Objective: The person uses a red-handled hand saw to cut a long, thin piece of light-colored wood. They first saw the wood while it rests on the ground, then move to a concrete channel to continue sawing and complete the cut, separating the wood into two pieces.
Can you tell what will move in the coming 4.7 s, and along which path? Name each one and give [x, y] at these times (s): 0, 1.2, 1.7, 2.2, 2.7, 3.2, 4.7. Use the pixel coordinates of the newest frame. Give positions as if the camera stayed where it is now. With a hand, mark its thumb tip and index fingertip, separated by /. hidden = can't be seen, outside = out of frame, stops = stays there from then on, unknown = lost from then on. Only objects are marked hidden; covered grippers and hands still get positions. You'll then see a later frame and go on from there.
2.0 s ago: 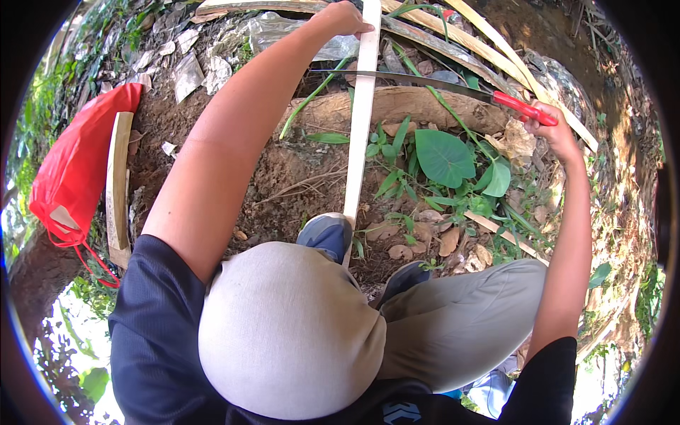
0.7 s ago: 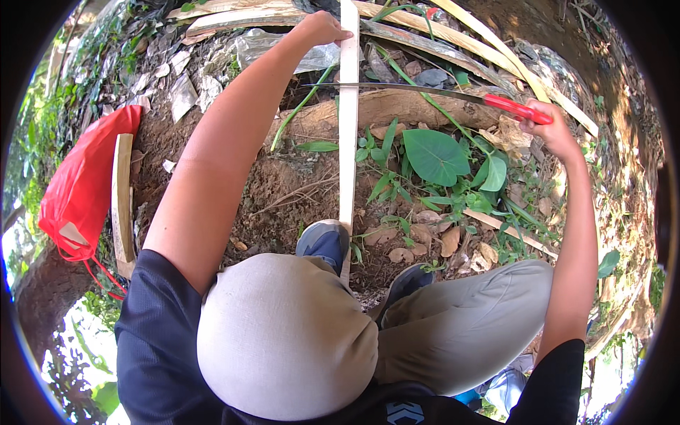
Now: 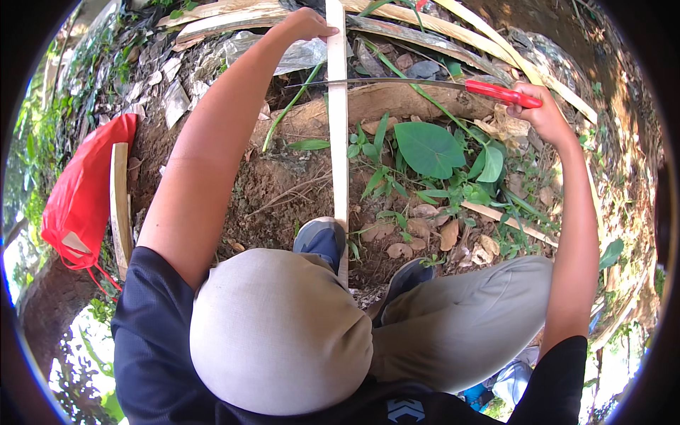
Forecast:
red-handled hand saw: [425, 82] [411, 83] [377, 81] [381, 80] [399, 78] [419, 81] [440, 87]
right hand: [514, 113]/[520, 110] [496, 111]/[496, 109] [469, 96]/[471, 100] [473, 102]/[474, 100] [486, 103]/[486, 101] [505, 115]/[505, 110] [522, 130]/[524, 124]

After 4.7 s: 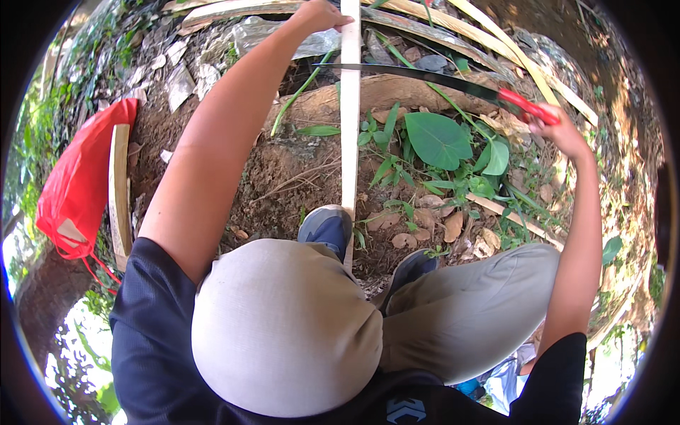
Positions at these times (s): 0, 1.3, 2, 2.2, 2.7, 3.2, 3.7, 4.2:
red-handled hand saw: [452, 82] [389, 66] [457, 84] [404, 73] [409, 74] [415, 74] [428, 77] [433, 75]
right hand: [529, 128]/[532, 122] [471, 99]/[474, 92] [540, 134]/[538, 122] [486, 112]/[495, 107] [495, 112]/[508, 109] [495, 112]/[503, 109] [513, 114]/[517, 111] [521, 114]/[526, 112]

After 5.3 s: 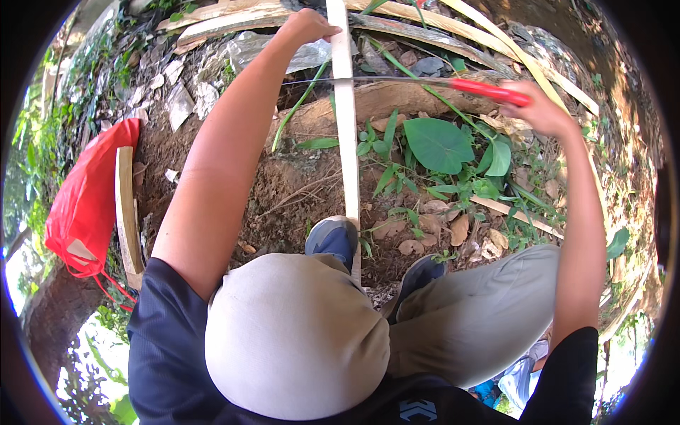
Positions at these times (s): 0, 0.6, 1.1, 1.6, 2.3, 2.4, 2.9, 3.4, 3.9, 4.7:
red-handled hand saw: [416, 80] [433, 82] [462, 89] [449, 87] [439, 83] [453, 86] [416, 85] [405, 89] [469, 96] [440, 91]
left hand: [343, 31]/[327, 35] [340, 32]/[325, 38] [341, 31]/[324, 37] [342, 32]/[325, 39] [334, 28]/[317, 33] [341, 31]/[324, 37] [336, 33]/[321, 36] [341, 32]/[328, 36] [351, 27]/[340, 27] [361, 32]/[338, 31]
right hand: [504, 110]/[505, 108] [522, 120]/[523, 114] [539, 132]/[538, 121] [524, 127]/[520, 119] [521, 121]/[513, 112] [528, 129]/[524, 121] [513, 121]/[517, 118] [506, 123]/[511, 125] [561, 150]/[565, 146] [531, 149]/[541, 138]

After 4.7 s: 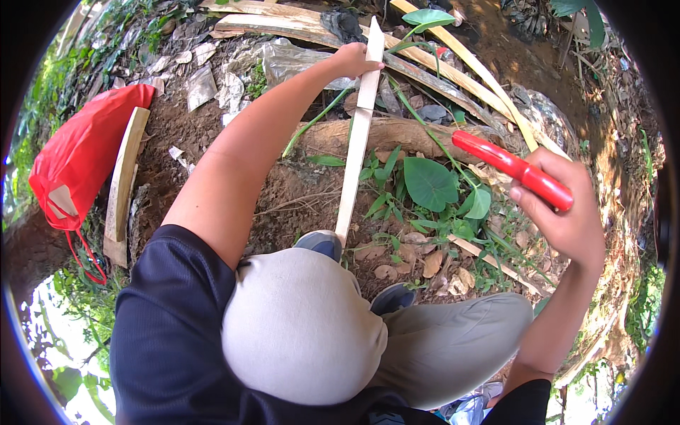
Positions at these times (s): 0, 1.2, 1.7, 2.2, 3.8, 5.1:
red-handled hand saw: [455, 138] [444, 107] [537, 166] [521, 289] hidden hidden
long thin pale wood strip with pointed tip: [354, 161] [360, 131] [351, 181] [353, 200] hidden hidden
left hand: [385, 68]/[363, 62] [333, 41]/[319, 42] [367, 142]/[343, 126] [383, 148]/[360, 132] unknown
right hand: [514, 192]/[523, 185] [515, 129]/[526, 143] [562, 258]/[541, 280] [501, 362]/[493, 369] unknown

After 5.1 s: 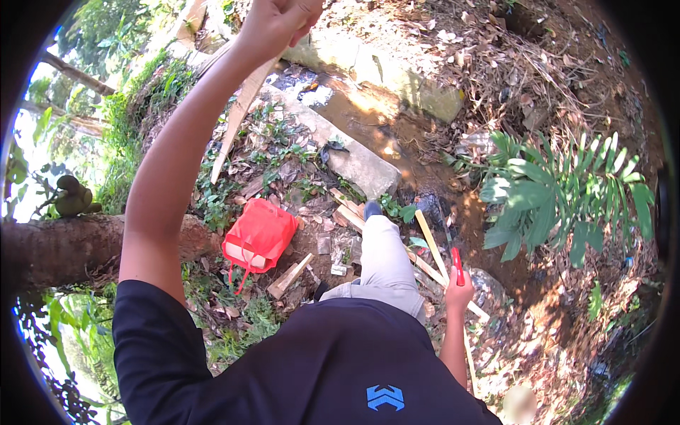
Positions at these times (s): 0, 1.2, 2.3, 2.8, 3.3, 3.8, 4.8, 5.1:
red-handled hand saw: [454, 244] [408, 126] [398, 129] [399, 127] [395, 117] [384, 128] [389, 118] [391, 115]
long thin pale wood strip with pointed tip: [253, 85] [337, 108] [336, 140] [343, 141] [347, 112] stops
left hand: outside [363, 92]/[360, 92] [356, 132]/[354, 127] [359, 141]/[358, 135] [335, 132]/[329, 139] [325, 127]/[312, 128] [312, 110]/[300, 115] [317, 99]/[310, 104]
right hand: [455, 267]/[455, 275] [420, 129]/[423, 133] [407, 126]/[409, 129] [406, 125]/[408, 130] [383, 123]/[397, 124] [371, 137]/[383, 133] [400, 125]/[401, 122] [395, 123]/[399, 118]

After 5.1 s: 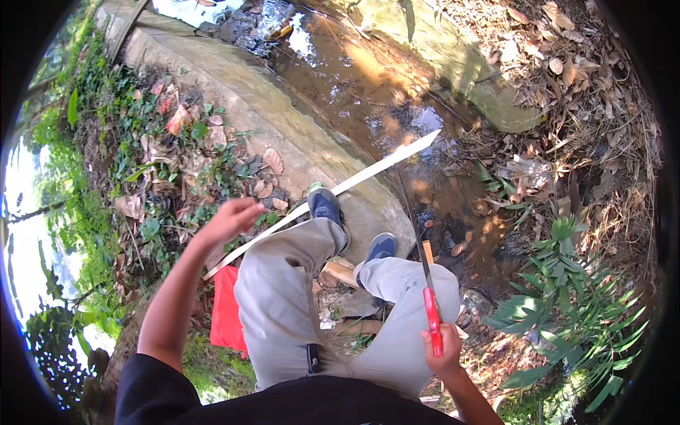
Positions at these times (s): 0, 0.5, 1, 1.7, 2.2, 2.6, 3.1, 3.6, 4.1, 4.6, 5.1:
red-handled hand saw: [426, 271] [406, 185] [408, 207] [404, 217] [408, 219] [396, 198] [412, 219] [392, 206] [398, 199] [408, 217] [400, 208]
long thin pale wood strip with pointed tip: [335, 192] [335, 192] [350, 176] stops
left hand: [263, 208]/[252, 226] [358, 119]/[356, 116] [411, 139]/[407, 131] [409, 145]/[406, 142] [408, 145]/[406, 141] [407, 143]/[406, 139] [414, 146]/[409, 140] stops
right hand: [423, 335]/[433, 333] [419, 219]/[424, 224] [417, 242]/[422, 247] [409, 254]/[415, 256] [414, 257]/[420, 261] [395, 236]/[405, 237] [420, 252]/[426, 257] [394, 237]/[400, 242] [396, 233]/[404, 239] [414, 253]/[420, 258] [403, 238]/[407, 245]

